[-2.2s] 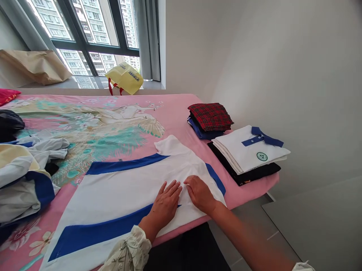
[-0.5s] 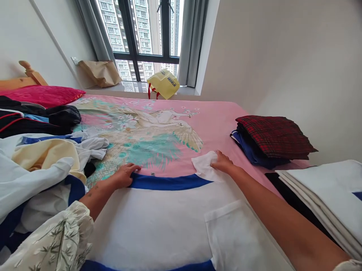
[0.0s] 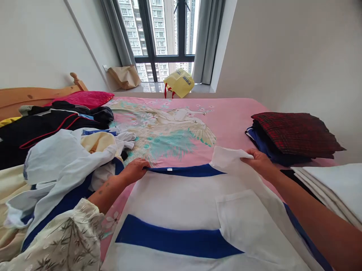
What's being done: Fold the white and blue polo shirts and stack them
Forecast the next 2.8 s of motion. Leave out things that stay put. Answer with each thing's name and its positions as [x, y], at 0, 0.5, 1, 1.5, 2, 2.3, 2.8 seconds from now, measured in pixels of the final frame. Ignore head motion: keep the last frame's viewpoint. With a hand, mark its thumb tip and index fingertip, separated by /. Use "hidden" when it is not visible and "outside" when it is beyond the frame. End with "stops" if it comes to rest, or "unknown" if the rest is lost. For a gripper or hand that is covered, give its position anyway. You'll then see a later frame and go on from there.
white polo shirt with blue side panels: [189, 211] [201, 247] [202, 256] [208, 267] [205, 247] stops
left hand: [145, 169]/[150, 170] [136, 215]/[144, 215] [134, 217]/[142, 214] [119, 236]/[122, 225] [126, 228]/[125, 223] [124, 231]/[125, 227] [129, 221]/[129, 221]
right hand: [240, 158]/[242, 158] [262, 229]/[260, 223] [283, 241]/[273, 232] outside [133, 225]/[131, 220] [138, 215]/[136, 214] [134, 217]/[131, 216]

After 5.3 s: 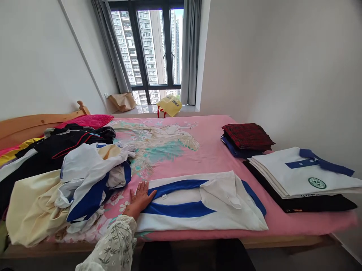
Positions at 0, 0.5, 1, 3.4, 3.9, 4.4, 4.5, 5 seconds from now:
left hand: [155, 189]/[149, 181] [155, 186]/[148, 179] [228, 179]/[235, 177] unknown

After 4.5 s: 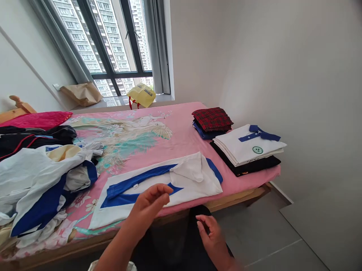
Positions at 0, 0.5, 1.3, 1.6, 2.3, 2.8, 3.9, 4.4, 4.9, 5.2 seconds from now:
left hand: [164, 201]/[166, 197] [177, 174]/[176, 160] [180, 178]/[183, 171] [182, 181]/[184, 172] [198, 177]/[197, 164] [198, 175]/[198, 166] [190, 168]/[185, 159] stops
right hand: [199, 221]/[196, 219] [205, 184]/[200, 174] [204, 166]/[202, 164] [200, 158]/[200, 158] [197, 150]/[194, 156] [196, 152]/[196, 153] unknown

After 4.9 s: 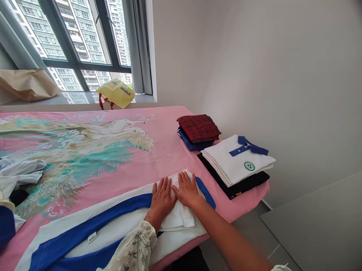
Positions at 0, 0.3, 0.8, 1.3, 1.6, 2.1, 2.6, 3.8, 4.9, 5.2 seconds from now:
white polo shirt with blue side panels: [135, 223] [135, 223] [150, 213] [158, 209] [156, 211] [151, 211] [157, 209] stops
left hand: [175, 192]/[171, 179] [176, 192]/[170, 179] [184, 168]/[185, 166] [188, 166]/[187, 169] [188, 168]/[187, 168] [200, 200]/[207, 202] [197, 194]/[200, 198] [194, 194]/[197, 189] [184, 181]/[189, 185] [184, 180]/[182, 181]
right hand: [174, 184]/[181, 173] [179, 206]/[181, 190] [221, 218]/[220, 212] [219, 215]/[222, 227] [217, 223]/[213, 221] [218, 224]/[212, 221] [220, 222]/[216, 225] [220, 222]/[215, 226] stops

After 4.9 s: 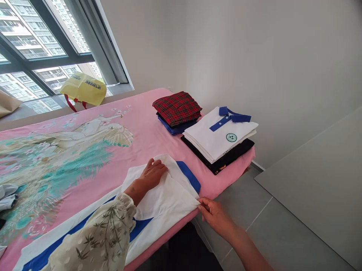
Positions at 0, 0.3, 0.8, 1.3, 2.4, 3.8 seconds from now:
white polo shirt with blue side panels: [130, 212] [133, 209] [132, 211] [129, 216] [119, 235] [119, 235]
left hand: [162, 173]/[169, 174] [164, 170]/[162, 172] [162, 167]/[161, 153] [143, 167]/[139, 164] [146, 226]/[149, 206] outside
right hand: [199, 206]/[197, 210] [199, 203]/[199, 209] [199, 200]/[199, 201] [160, 195]/[158, 185] [168, 181]/[163, 168] outside

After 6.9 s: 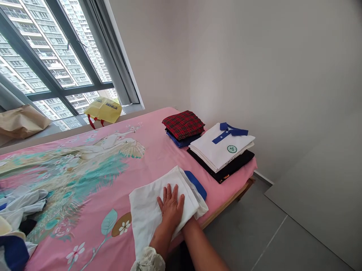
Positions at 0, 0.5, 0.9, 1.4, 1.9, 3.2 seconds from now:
left hand: [181, 197]/[176, 186] [179, 194]/[174, 185] [176, 193]/[174, 185] [187, 202]/[181, 188] [192, 209]/[189, 194] unknown

